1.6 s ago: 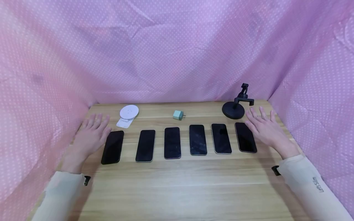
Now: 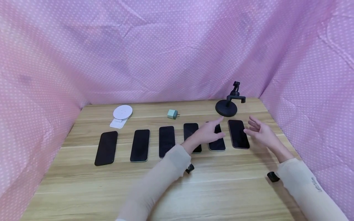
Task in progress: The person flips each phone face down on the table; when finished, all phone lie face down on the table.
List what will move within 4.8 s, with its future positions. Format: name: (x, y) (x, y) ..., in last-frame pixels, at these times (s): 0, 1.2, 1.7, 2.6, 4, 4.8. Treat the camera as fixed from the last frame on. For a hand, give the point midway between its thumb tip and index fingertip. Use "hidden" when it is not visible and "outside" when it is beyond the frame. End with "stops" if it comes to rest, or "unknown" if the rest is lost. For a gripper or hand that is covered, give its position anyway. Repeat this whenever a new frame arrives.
left hand: (225, 125) (235, 133) (236, 133) (237, 133) (239, 128) (235, 131)
right hand: (247, 123) (243, 130) (243, 130) (245, 128) (239, 128) (245, 127)

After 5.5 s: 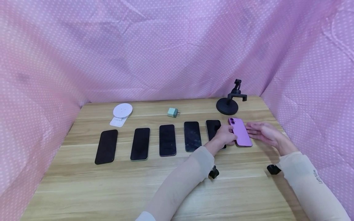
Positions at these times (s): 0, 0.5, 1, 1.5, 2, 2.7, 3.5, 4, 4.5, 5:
left hand: (236, 133) (238, 134) (232, 128) (216, 128) (214, 130) (214, 130) (216, 130) (218, 130) stops
right hand: (249, 125) (250, 124) (249, 121) (229, 125) (226, 126) (227, 125) (227, 123) (228, 122) (225, 122) (224, 123)

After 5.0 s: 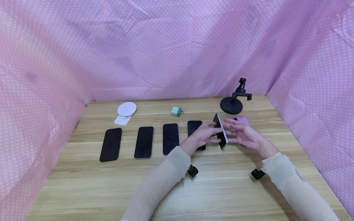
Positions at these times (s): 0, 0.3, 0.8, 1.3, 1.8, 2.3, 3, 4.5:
left hand: (221, 127) (224, 129) (221, 129) (218, 130) (214, 132) (215, 137) (200, 126) (190, 134)
right hand: (228, 122) (228, 123) (229, 124) (230, 124) (232, 124) (232, 124) (227, 123) (205, 133)

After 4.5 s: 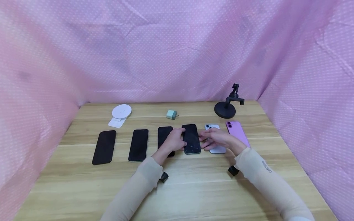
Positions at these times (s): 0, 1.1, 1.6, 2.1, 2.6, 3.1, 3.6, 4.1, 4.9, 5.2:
left hand: (185, 137) (187, 136) (190, 135) (192, 132) (192, 132) (190, 131) (187, 131) (182, 133) (184, 136) (185, 137)

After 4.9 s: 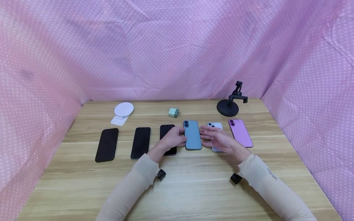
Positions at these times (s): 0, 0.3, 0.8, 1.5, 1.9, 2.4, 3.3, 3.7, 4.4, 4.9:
left hand: (186, 134) (187, 136) (175, 129) (161, 138) (160, 141) (160, 141) (162, 140) (167, 138) (168, 132) (167, 133)
right hand: (203, 130) (203, 130) (201, 127) (174, 135) (173, 138) (173, 135) (176, 133) (178, 130) (170, 136) (168, 136)

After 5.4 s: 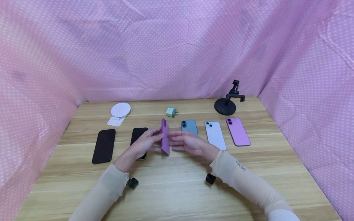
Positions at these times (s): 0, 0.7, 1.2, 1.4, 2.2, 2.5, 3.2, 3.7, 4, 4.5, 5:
left hand: (163, 132) (155, 135) (155, 137) (155, 138) (155, 141) (147, 134) (126, 137) (131, 139) (130, 139) (131, 140) (134, 140)
right hand: (169, 137) (171, 135) (169, 134) (168, 134) (168, 133) (163, 132) (144, 133) (142, 137) (142, 137) (142, 135) (143, 132)

